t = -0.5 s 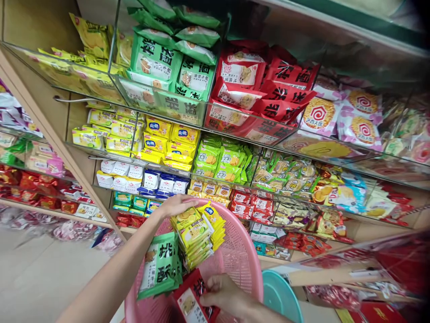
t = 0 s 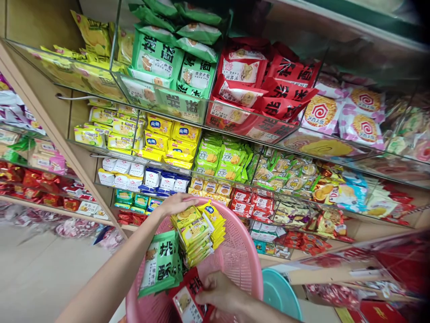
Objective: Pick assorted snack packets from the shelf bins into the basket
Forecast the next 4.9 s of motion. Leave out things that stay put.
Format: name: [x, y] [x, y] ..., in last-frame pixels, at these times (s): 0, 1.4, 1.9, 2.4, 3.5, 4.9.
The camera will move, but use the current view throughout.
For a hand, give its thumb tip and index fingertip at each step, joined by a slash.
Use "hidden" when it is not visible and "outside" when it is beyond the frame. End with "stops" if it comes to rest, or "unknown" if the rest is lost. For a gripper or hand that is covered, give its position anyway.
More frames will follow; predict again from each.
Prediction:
pink plastic basket: [198, 274] [200, 260] [208, 229] [216, 216] [215, 218] [211, 241]
red snack packet: [292, 72] [292, 72] [292, 72] [292, 72] [286, 69] [242, 187]

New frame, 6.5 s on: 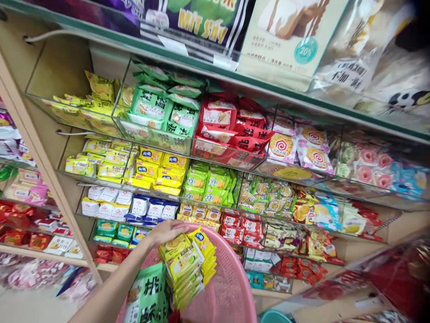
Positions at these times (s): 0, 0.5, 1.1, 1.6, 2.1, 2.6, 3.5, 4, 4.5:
pink plastic basket: [191, 289] [200, 250] [201, 248] [200, 246] [200, 248] [195, 287] [187, 310] [190, 303] [197, 257]
red snack packet: [253, 132] [253, 132] [253, 132] [248, 128] [250, 120] [210, 238] outside hidden hidden

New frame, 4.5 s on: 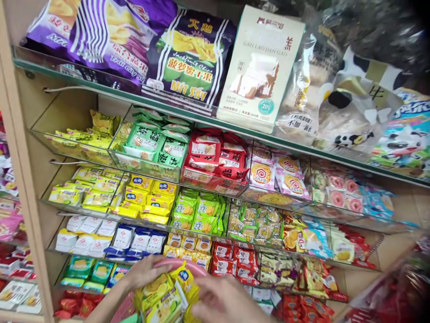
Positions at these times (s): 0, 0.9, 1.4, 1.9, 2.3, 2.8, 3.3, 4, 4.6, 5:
pink plastic basket: [185, 301] [186, 287] [184, 286] [178, 306] outside outside outside outside outside outside
red snack packet: [202, 165] [202, 165] [205, 150] [214, 142] [184, 296] outside outside [211, 312] outside outside
right hand: [197, 292]/[194, 276] [214, 174]/[213, 158] [206, 148]/[202, 145] [224, 140]/[221, 129] [189, 276]/[183, 270] outside/[180, 315] [195, 322]/[198, 287] [216, 290]/[214, 280] outside outside

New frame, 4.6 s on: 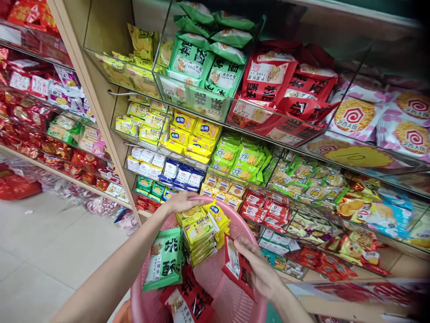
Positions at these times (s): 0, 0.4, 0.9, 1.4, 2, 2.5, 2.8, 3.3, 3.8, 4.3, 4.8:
pink plastic basket: [200, 274] [201, 272] [200, 273] [200, 273] [201, 273] [215, 235] [219, 221] [218, 216] [216, 216] [207, 246] [202, 265]
red snack packet: [239, 266] [207, 300] [187, 308] [185, 299] [177, 304] hidden hidden hidden hidden hidden hidden
red snack packet: [304, 109] [304, 109] [304, 109] [304, 109] [304, 109] [304, 109] [304, 109] [304, 109] [321, 80] [269, 193] [199, 293]
right hand: [236, 241]/[237, 241] [206, 294]/[206, 269] [180, 306]/[184, 257] [179, 319]/[187, 269] outside/[183, 268] unknown

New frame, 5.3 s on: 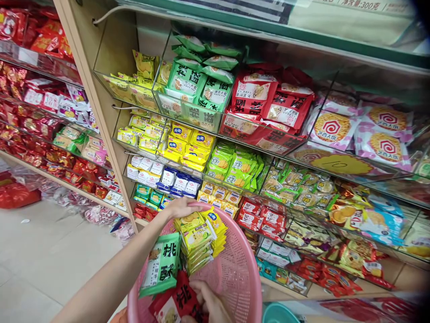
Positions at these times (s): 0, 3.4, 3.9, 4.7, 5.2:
pink plastic basket: [198, 274] hidden [245, 224] [234, 255] [219, 276]
pink spiral-logo cracker packet: hidden hidden hidden [402, 95] [263, 266]
right hand: outside/[185, 286] [378, 206]/[358, 195] unknown

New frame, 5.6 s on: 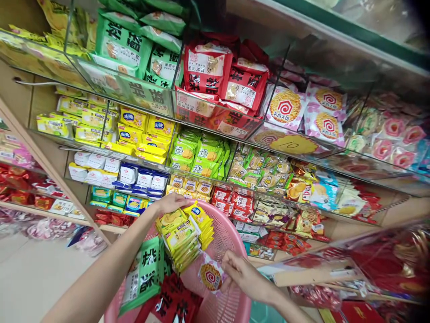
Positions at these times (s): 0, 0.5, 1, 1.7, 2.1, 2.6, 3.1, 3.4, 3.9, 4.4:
pink plastic basket: [183, 276] [182, 283] [177, 278] [184, 258] [204, 233] [225, 229] [222, 231] [221, 232] [220, 265] [212, 277]
pink spiral-logo cracker packet: [211, 275] [200, 275] [195, 280] [189, 279] hidden hidden hidden hidden [230, 277] [230, 277]
pink spiral-logo cracker packet: [285, 108] [285, 108] [285, 108] [285, 108] [285, 108] [285, 108] [284, 103] [287, 103] [305, 101] [261, 243]
left hand: [192, 203]/[186, 209] [193, 205]/[189, 210] [188, 205]/[183, 212] [192, 205]/[185, 213] [198, 207]/[188, 215] [211, 212]/[203, 221] unknown
right hand: [221, 261]/[227, 268] [211, 262]/[218, 266] [211, 276]/[212, 277] [197, 286]/[198, 282] unknown

